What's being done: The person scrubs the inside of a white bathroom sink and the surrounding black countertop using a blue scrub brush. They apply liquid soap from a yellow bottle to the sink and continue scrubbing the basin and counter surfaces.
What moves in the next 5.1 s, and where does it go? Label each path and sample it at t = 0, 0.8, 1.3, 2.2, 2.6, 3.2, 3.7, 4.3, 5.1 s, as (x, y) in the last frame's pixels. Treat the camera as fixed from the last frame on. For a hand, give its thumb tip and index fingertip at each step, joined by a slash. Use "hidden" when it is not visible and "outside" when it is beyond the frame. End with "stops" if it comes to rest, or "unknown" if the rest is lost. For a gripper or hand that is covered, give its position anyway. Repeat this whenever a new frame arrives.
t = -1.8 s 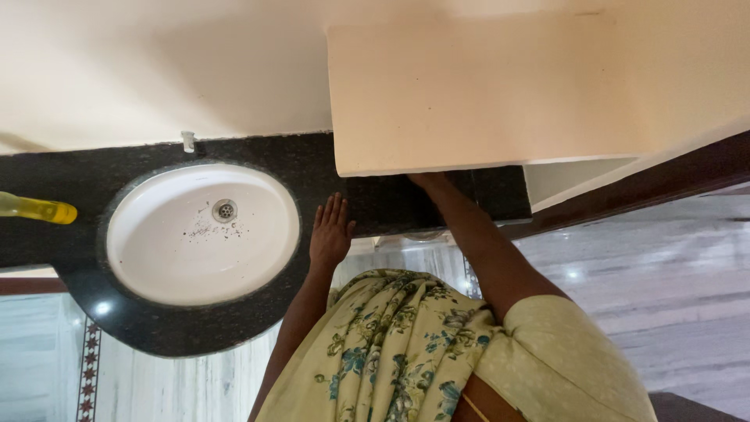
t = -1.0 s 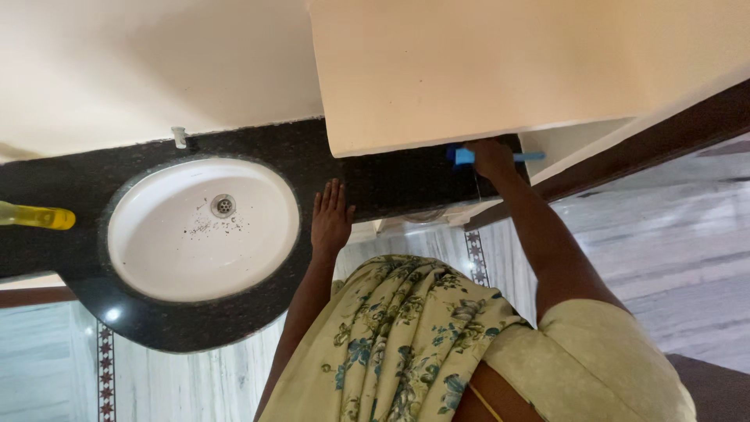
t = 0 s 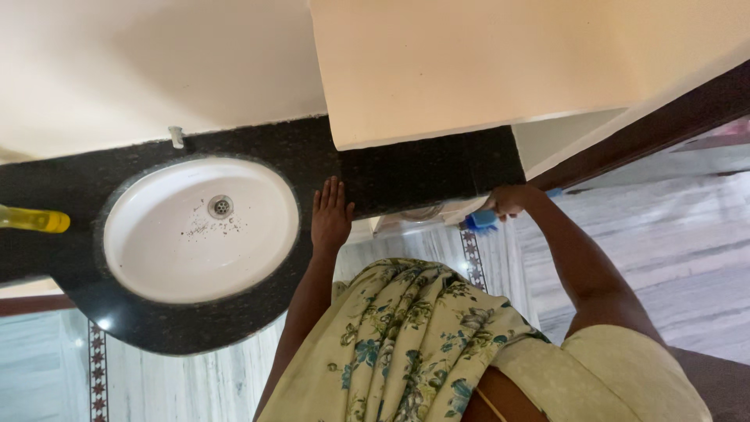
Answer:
blue scrub brush: (490, 216) (475, 180) (464, 154) hidden hidden (508, 140) (521, 172) (514, 159) (443, 177)
right hand: (493, 215)/(476, 206) (419, 105)/(427, 89) (451, 106)/(460, 87) (479, 96)/(491, 69) (500, 106)/(506, 83) (502, 151)/(505, 151) (534, 182)/(529, 175) (480, 109)/(492, 100) (449, 189)/(447, 170)

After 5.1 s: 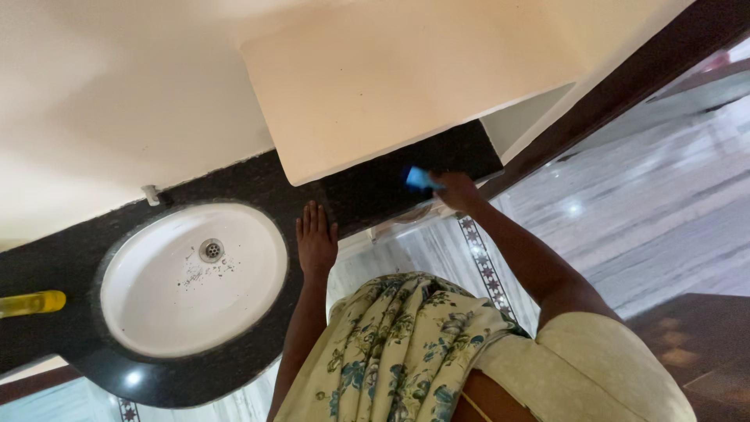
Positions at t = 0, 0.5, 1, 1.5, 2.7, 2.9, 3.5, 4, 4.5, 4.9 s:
blue scrub brush: (427, 182) (449, 175) (518, 149) (470, 223) (465, 138) (413, 176) (370, 197) (395, 141) (382, 147) (297, 181)
left hand: (334, 223)/(319, 206) (336, 224)/(320, 206) (338, 225)/(323, 207) (337, 223)/(322, 206) (336, 225)/(320, 206) (335, 223)/(320, 205) (318, 228)/(306, 211) (298, 264)/(282, 250) stops
right hand: (434, 193)/(429, 174) (450, 185)/(449, 166) (478, 127)/(482, 122) (497, 227)/(486, 214) (466, 151)/(470, 135) (422, 189)/(421, 187) (382, 210)/(378, 204) (392, 151)/(397, 141) (373, 147)/(377, 148) (305, 188)/(307, 185)

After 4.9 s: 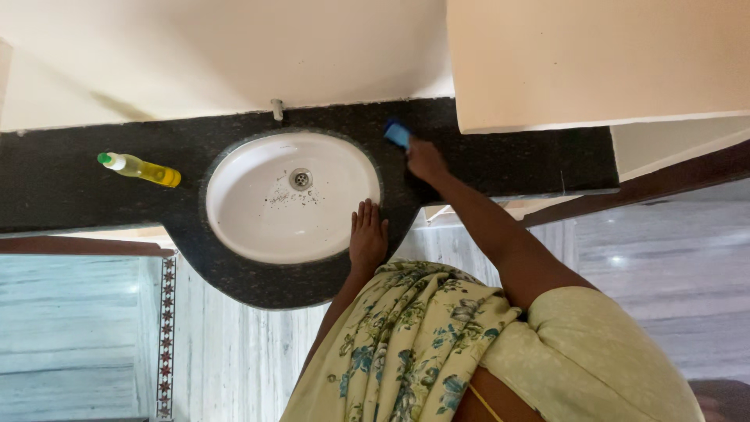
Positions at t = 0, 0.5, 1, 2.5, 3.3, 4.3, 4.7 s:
blue scrub brush: (403, 141) (488, 134) (467, 170) (460, 197) (417, 185) (465, 147) (591, 130)
left hand: (385, 221)/(373, 204) (382, 220)/(370, 204) (382, 222)/(368, 204) (365, 236)/(360, 220) (369, 236)/(365, 221) (389, 238)/(374, 216) (398, 235)/(384, 213)
right hand: (409, 150)/(411, 147) (482, 138)/(484, 135) (470, 181)/(475, 157) (468, 210)/(462, 189) (432, 204)/(415, 182) (474, 165)/(471, 140) (584, 136)/(594, 129)

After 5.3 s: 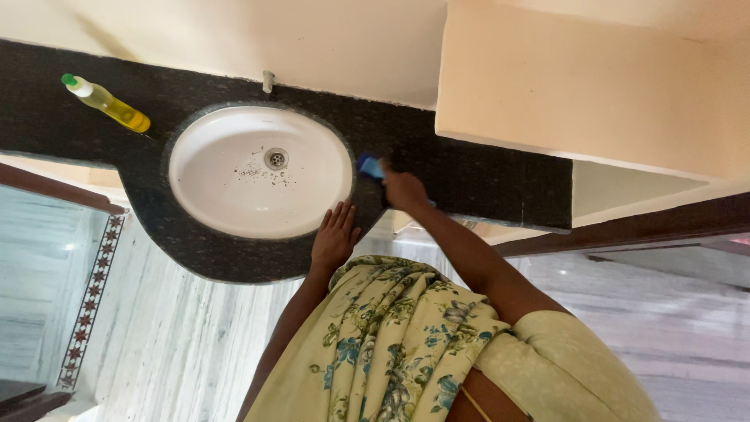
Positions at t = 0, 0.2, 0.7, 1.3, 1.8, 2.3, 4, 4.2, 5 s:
blue scrub brush: (377, 171) (500, 153) (435, 150) (361, 145) (506, 185) (513, 170) hidden hidden (564, 174)
right hand: (388, 183)/(380, 159) (496, 155)/(503, 153) (532, 128)/(544, 124) (369, 161)/(368, 137) (510, 131)/(518, 131) (498, 118)/(509, 109) (543, 128)/(560, 130) (481, 125)/(483, 120) (530, 129)/(543, 121)

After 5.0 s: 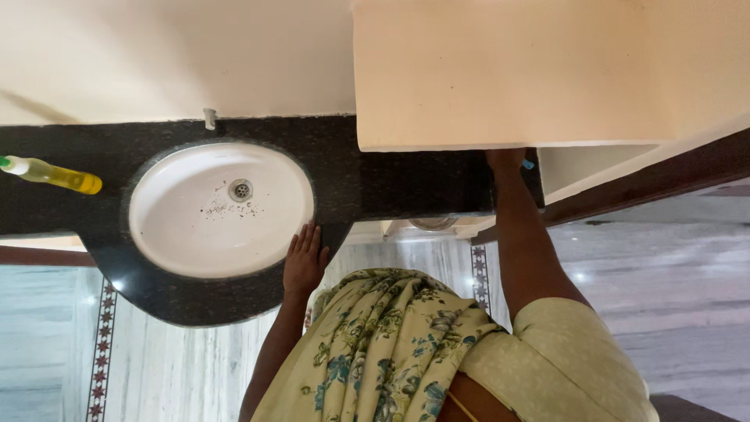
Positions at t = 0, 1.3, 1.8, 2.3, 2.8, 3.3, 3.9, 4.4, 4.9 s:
blue scrub brush: (527, 164) hidden (473, 155) (330, 214) (339, 232) (378, 183) (435, 159) (281, 181) (377, 159)
left hand: (326, 248)/(316, 226) (325, 249)/(316, 227) (320, 252)/(310, 230) (301, 253)/(284, 227) (263, 261)/(248, 242) (264, 263)/(255, 245) (270, 272)/(261, 256) (260, 275)/(254, 260) (207, 244)/(195, 226)
right hand: (485, 126)/(498, 116) (434, 145)/(439, 137) (461, 158)/(471, 153) (347, 227)/(341, 213) (347, 247)/(347, 229) (368, 194)/(377, 180) (426, 162)/(436, 154) (297, 191)/(295, 178) (373, 171)/(379, 160)

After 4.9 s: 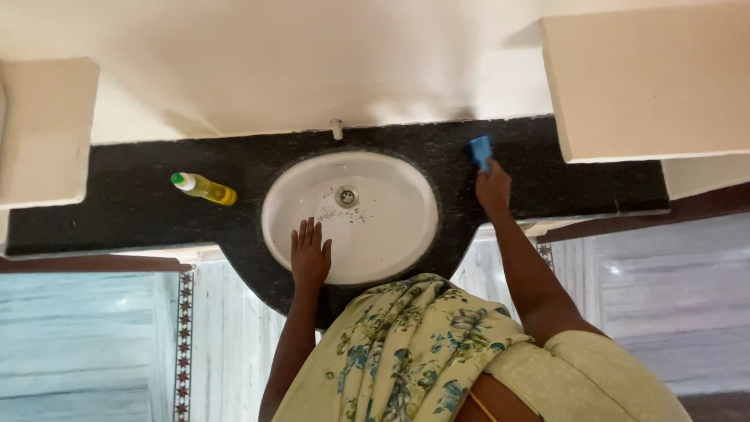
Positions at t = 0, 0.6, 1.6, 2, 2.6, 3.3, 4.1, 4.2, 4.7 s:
blue scrub brush: (483, 158) (504, 131) (489, 122) (381, 147) (376, 147) (379, 137) (402, 152) (419, 139) (375, 194)
left hand: (329, 240)/(317, 223) (301, 195)/(280, 169) (300, 187)/(290, 166) stops
right hand: (479, 170)/(484, 159) (493, 139)/(503, 130) (480, 124)/(484, 119) (397, 159)/(394, 149) (390, 165)/(386, 153) (390, 159)/(394, 141) (414, 164)/(411, 152) (420, 160)/(423, 143) (397, 188)/(385, 178)

